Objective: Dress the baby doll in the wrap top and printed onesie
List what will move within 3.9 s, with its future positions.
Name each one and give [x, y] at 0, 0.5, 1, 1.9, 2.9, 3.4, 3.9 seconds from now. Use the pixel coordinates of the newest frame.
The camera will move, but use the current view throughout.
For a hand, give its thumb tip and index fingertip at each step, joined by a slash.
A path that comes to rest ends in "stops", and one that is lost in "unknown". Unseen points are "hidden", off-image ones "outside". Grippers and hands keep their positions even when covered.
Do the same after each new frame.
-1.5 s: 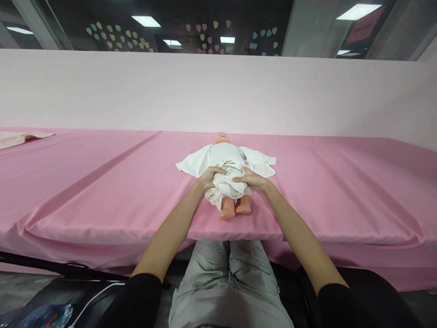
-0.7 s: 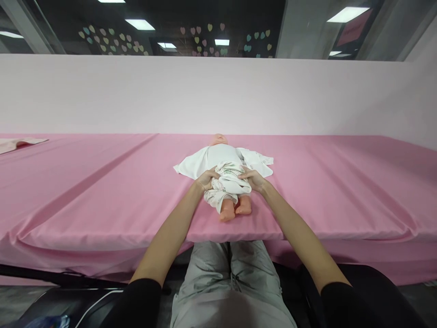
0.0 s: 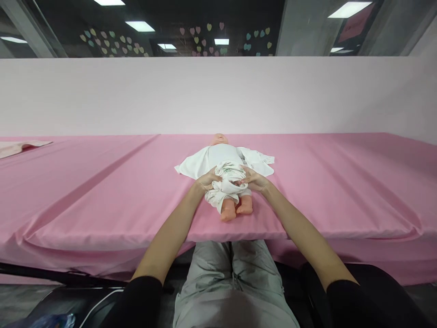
left hand: [225, 182]/[233, 167] [231, 179]/[235, 169] [230, 190]/[241, 173] [227, 186]/[219, 180] [223, 179]/[218, 178] [236, 186]/[235, 182] [235, 166]/[234, 158]
right hand: [241, 184]/[233, 171] [238, 181]/[232, 171] [242, 180]/[234, 168] [246, 177]/[238, 167] [244, 182]/[236, 173] [240, 165]/[238, 166] [238, 169]/[237, 164]

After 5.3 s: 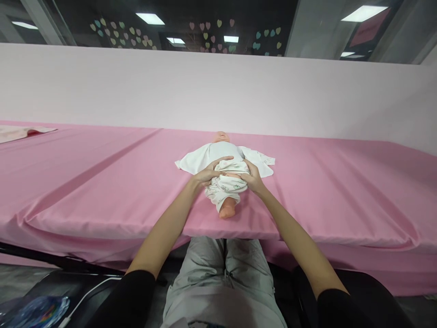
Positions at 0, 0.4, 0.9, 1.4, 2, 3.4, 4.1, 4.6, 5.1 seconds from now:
white printed baby pants: [227, 182] [229, 185] [237, 182] [237, 182] [234, 183] [230, 183] [229, 182] [232, 172] [229, 179]
left hand: [228, 176]/[234, 158] [231, 192]/[244, 163] [234, 183]/[241, 178] [233, 179]/[233, 177] [232, 177]/[230, 176] [219, 159]/[215, 161] [211, 157]/[211, 161] [209, 152]/[215, 156] [209, 151]/[206, 158]
right hand: [242, 174]/[241, 170] [244, 173]/[247, 169] [247, 171]/[251, 161] [252, 171]/[248, 157] [248, 162]/[242, 165] [245, 173]/[253, 176] [238, 156]/[238, 160] unknown

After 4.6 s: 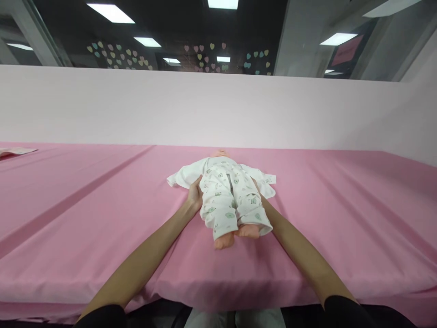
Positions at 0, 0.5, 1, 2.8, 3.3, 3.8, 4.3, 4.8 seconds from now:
white printed baby pants: [231, 198] [225, 203] [225, 189] [227, 182] [230, 183] [230, 185] [230, 185] [225, 192]
white long-sleeved wrap top: [220, 163] [220, 163] [220, 163] [220, 163] [220, 163] [220, 163] [220, 163] [221, 172]
left hand: [205, 176]/[212, 179] [206, 174]/[202, 181] [206, 170]/[205, 173] [204, 169]/[206, 177] unknown

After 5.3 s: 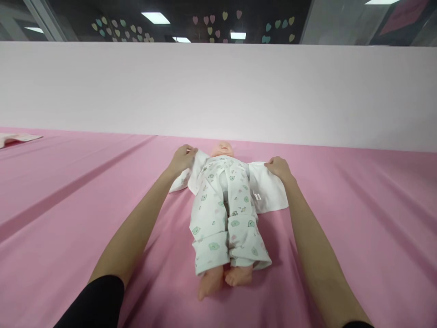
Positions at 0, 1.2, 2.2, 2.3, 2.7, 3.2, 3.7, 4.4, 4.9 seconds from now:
white long-sleeved wrap top: [227, 169] [217, 169] [220, 176] stops
left hand: [198, 153]/[197, 155] [228, 179]/[222, 188] [220, 155]/[223, 154] [220, 156]/[223, 154] [221, 155]/[221, 156] [224, 155]/[220, 154] [221, 157]/[216, 152] [219, 166]/[225, 164] [218, 164]/[224, 165]
right hand: [266, 166]/[267, 167] [231, 152]/[228, 157] [228, 154]/[224, 159] [227, 155]/[224, 159] [223, 157]/[223, 159] [222, 158]/[225, 158] [222, 158]/[224, 160] [226, 166]/[228, 169] [231, 165]/[227, 164]

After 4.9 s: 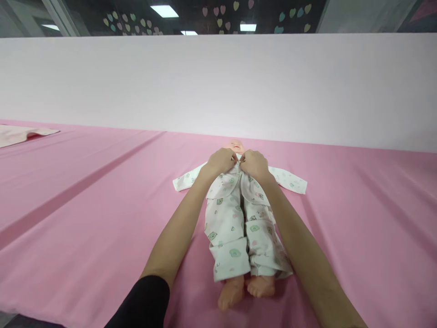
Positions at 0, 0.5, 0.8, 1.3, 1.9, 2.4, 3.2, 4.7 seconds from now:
left hand: [232, 163]/[238, 164] [233, 164]/[238, 167] [233, 165]/[239, 166] [232, 165]/[238, 166] [232, 167]/[237, 166] [234, 166]/[237, 166] [236, 162]/[235, 159] [238, 173]/[239, 176]
right hand: [245, 165]/[241, 163] [247, 167]/[239, 167] [239, 166]/[240, 165] [235, 166]/[240, 166] [244, 166]/[239, 167] [242, 166]/[239, 168] [237, 164]/[244, 166] [249, 176]/[245, 179]

